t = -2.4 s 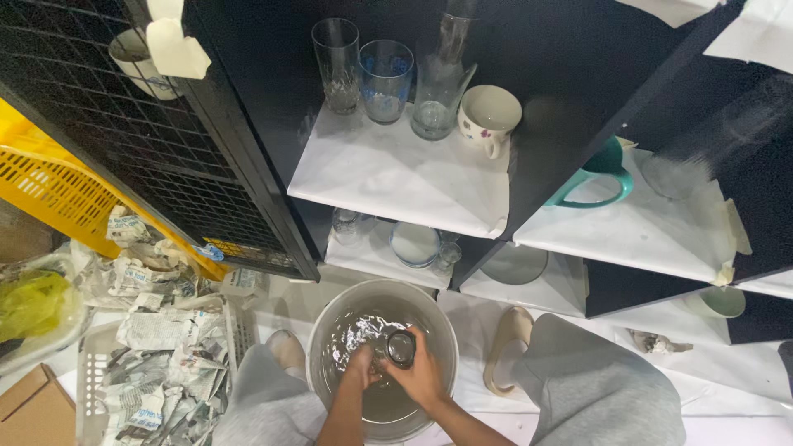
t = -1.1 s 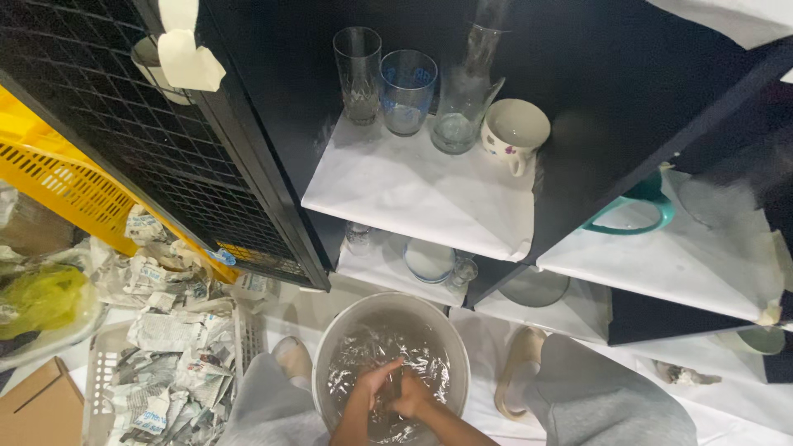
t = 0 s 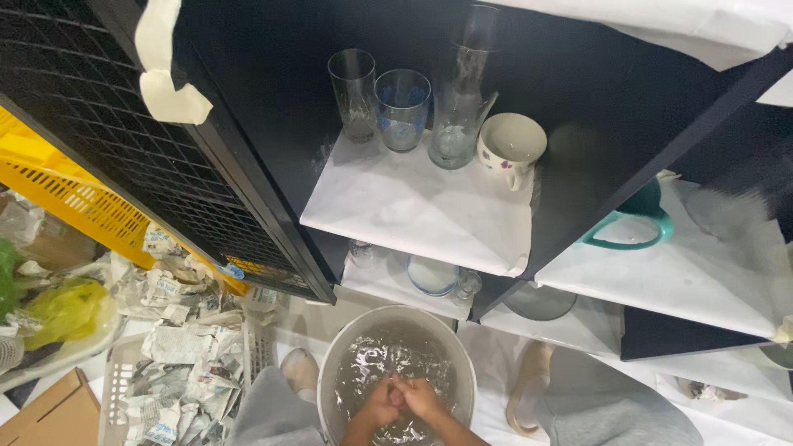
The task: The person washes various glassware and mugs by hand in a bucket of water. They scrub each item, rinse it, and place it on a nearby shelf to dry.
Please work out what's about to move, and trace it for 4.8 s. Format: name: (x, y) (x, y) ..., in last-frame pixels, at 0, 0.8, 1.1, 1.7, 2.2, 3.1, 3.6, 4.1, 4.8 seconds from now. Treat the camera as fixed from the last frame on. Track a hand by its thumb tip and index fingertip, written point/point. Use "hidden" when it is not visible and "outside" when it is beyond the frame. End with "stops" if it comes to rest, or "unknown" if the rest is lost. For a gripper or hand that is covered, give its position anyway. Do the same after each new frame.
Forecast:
tall curved clear beer glass: (396, 394) (398, 386) (389, 389) (397, 397) (407, 399) (402, 390) (393, 375) (391, 374) (406, 367)
left hand: (409, 415)/(390, 364) (394, 374)/(384, 390) (382, 372)/(354, 389) (398, 359)/(406, 376) (415, 368)/(426, 387) (388, 362)/(405, 377) (368, 353)/(360, 355) (385, 344)/(366, 346) (426, 356)/(399, 337)
right hand: (391, 372)/(391, 396) (415, 369)/(430, 380) (405, 372)/(408, 378) (392, 386)/(385, 386) (400, 426)/(391, 404) (396, 419)/(398, 410) (423, 355)/(416, 375) (423, 354)/(416, 371) (415, 354)/(397, 378)

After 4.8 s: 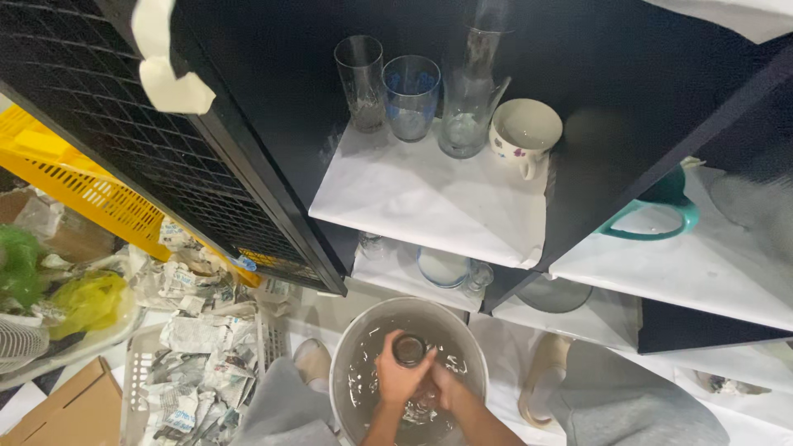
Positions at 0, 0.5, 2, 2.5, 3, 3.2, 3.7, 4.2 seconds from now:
tall curved clear beer glass: (414, 363) (410, 353) (399, 384) (404, 390) (401, 371) (402, 373) (389, 361) (414, 374)
left hand: (433, 352)/(406, 334) (435, 345)/(403, 326) (390, 347)/(407, 368) (399, 353)/(414, 372) (392, 350)/(383, 350) (395, 353)/(393, 351) (417, 366)/(393, 345) (428, 382)/(401, 341)
right hand: (422, 350)/(405, 374) (432, 341)/(414, 338) (396, 402)/(394, 366) (400, 405)/(389, 393) (416, 372)/(419, 366) (413, 381)/(441, 362) (412, 429)/(440, 369) (414, 422)/(445, 364)

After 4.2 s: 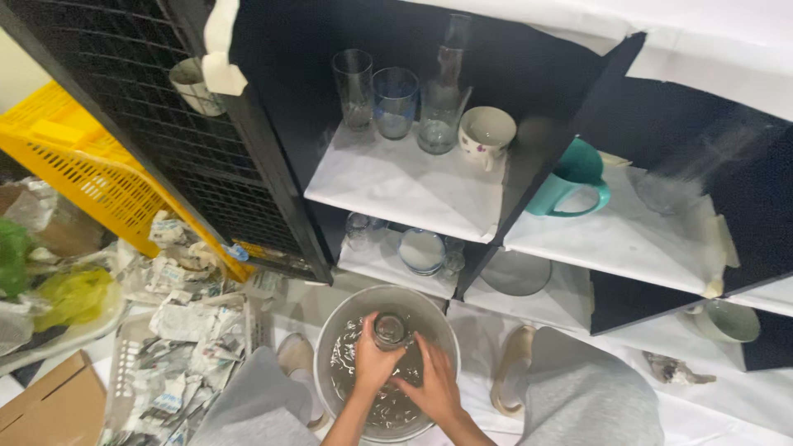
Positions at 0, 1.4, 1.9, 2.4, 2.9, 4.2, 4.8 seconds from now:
tall curved clear beer glass: (393, 339) (397, 347) (397, 347) (400, 343) (396, 342) (393, 333) (379, 316)
left hand: (405, 345)/(382, 311) (409, 353)/(389, 316) (402, 353)/(380, 313) (411, 346)/(385, 312) (413, 344)/(391, 315) (407, 335)/(386, 311) (367, 298)/(373, 298)

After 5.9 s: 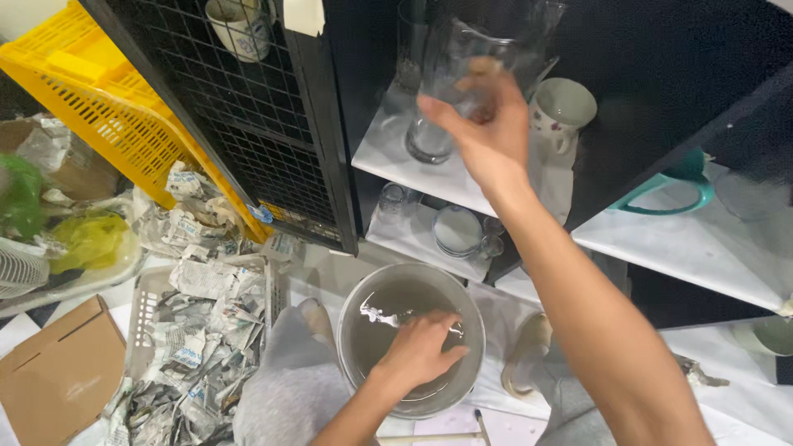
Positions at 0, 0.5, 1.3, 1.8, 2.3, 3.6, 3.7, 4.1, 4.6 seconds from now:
tall curved clear beer glass: (465, 77) (417, 66) (419, 58) stops
tall slender clear glass vase: (763, 180) (763, 180) (763, 180) (763, 180) (774, 162) (416, 325) (409, 330) (404, 338) (409, 341)
left hand: (464, 353)/(457, 319) (449, 372)/(443, 329) (432, 362)/(415, 349) (478, 343)/(482, 309) (460, 350)/(457, 316) (394, 312)/(404, 313) (390, 319)/(403, 318) (400, 321)/(414, 328) (408, 322)/(410, 334)
right hand: (423, 111)/(468, 67) (403, 110)/(449, 61) (449, 371)/(434, 353) (726, 222)/outside (769, 150)/outside (405, 329)/(430, 300) (401, 335)/(420, 306) (399, 336)/(416, 308) (406, 343)/(421, 324)

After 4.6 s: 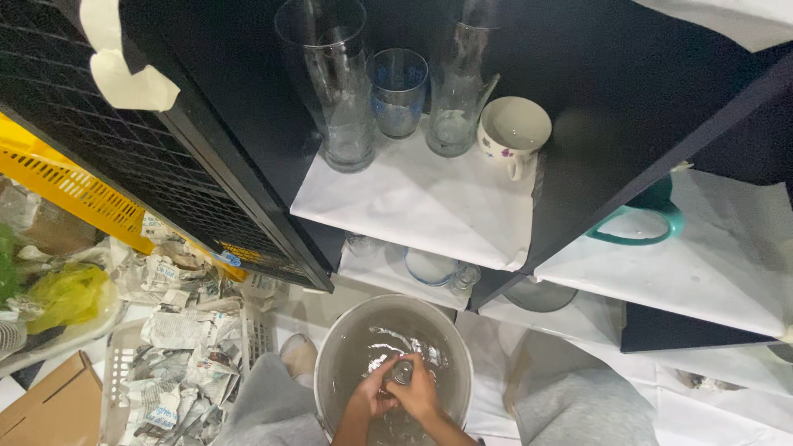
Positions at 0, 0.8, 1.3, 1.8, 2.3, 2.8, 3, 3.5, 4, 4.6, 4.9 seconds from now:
tall slender clear glass vase: (398, 374) (401, 379) (398, 388) (399, 388) (393, 387) (388, 391) (386, 397) (390, 378) (396, 369) (387, 369) (392, 381)
left hand: (393, 356)/(398, 367) (407, 397)/(393, 387) (399, 405)/(393, 384) (418, 409)/(393, 384) (367, 367)/(361, 380) (381, 360)/(390, 379) (376, 362)/(404, 379) (390, 363)/(385, 362) (414, 384)/(388, 344) (399, 368)/(365, 350) (393, 364)/(373, 361)
right hand: (389, 383)/(405, 360) (392, 381)/(415, 367) (383, 386)/(399, 382) (409, 358)/(412, 380) (413, 362)/(407, 374) (373, 410)/(363, 394) (382, 412)/(377, 405) (410, 362)/(415, 376) (422, 355)/(408, 368) (412, 358)/(401, 371) (408, 368)/(402, 374)

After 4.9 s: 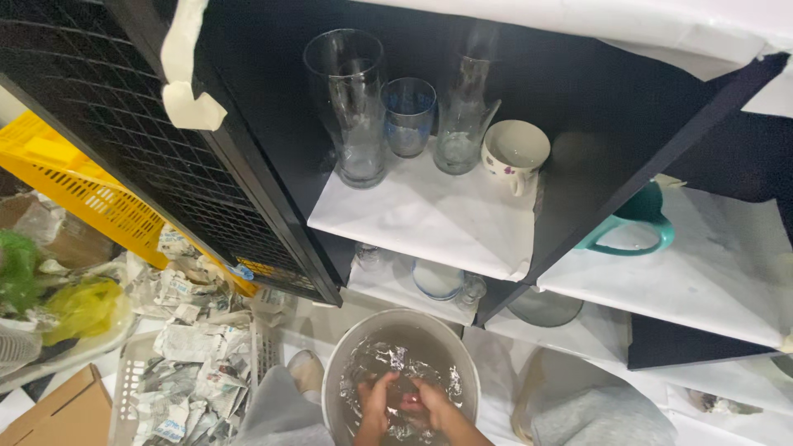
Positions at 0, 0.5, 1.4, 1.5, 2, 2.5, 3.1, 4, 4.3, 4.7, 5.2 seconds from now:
tall slender clear glass vase: (395, 389) (399, 388) (397, 368) (396, 367) (392, 386) (402, 386) (401, 390) (404, 381) (411, 361) (401, 372) (395, 387)
left hand: (396, 372)/(377, 369) (381, 360)/(402, 385) (397, 372)/(388, 345) (397, 374)/(391, 345) (399, 369)/(365, 362) (380, 362)/(405, 379) (404, 374)/(382, 383) (413, 391)/(399, 369) (416, 399)/(400, 362) (417, 392)/(399, 358) (389, 377)/(401, 375)
right hand: (411, 377)/(405, 383) (391, 388)/(400, 388) (409, 386)/(412, 380) (411, 379)/(412, 378) (403, 369)/(395, 379) (397, 378)/(416, 360) (403, 378)/(416, 384) (406, 372)/(402, 374) (401, 369)/(417, 367) (387, 381)/(412, 360) (387, 398)/(400, 367)

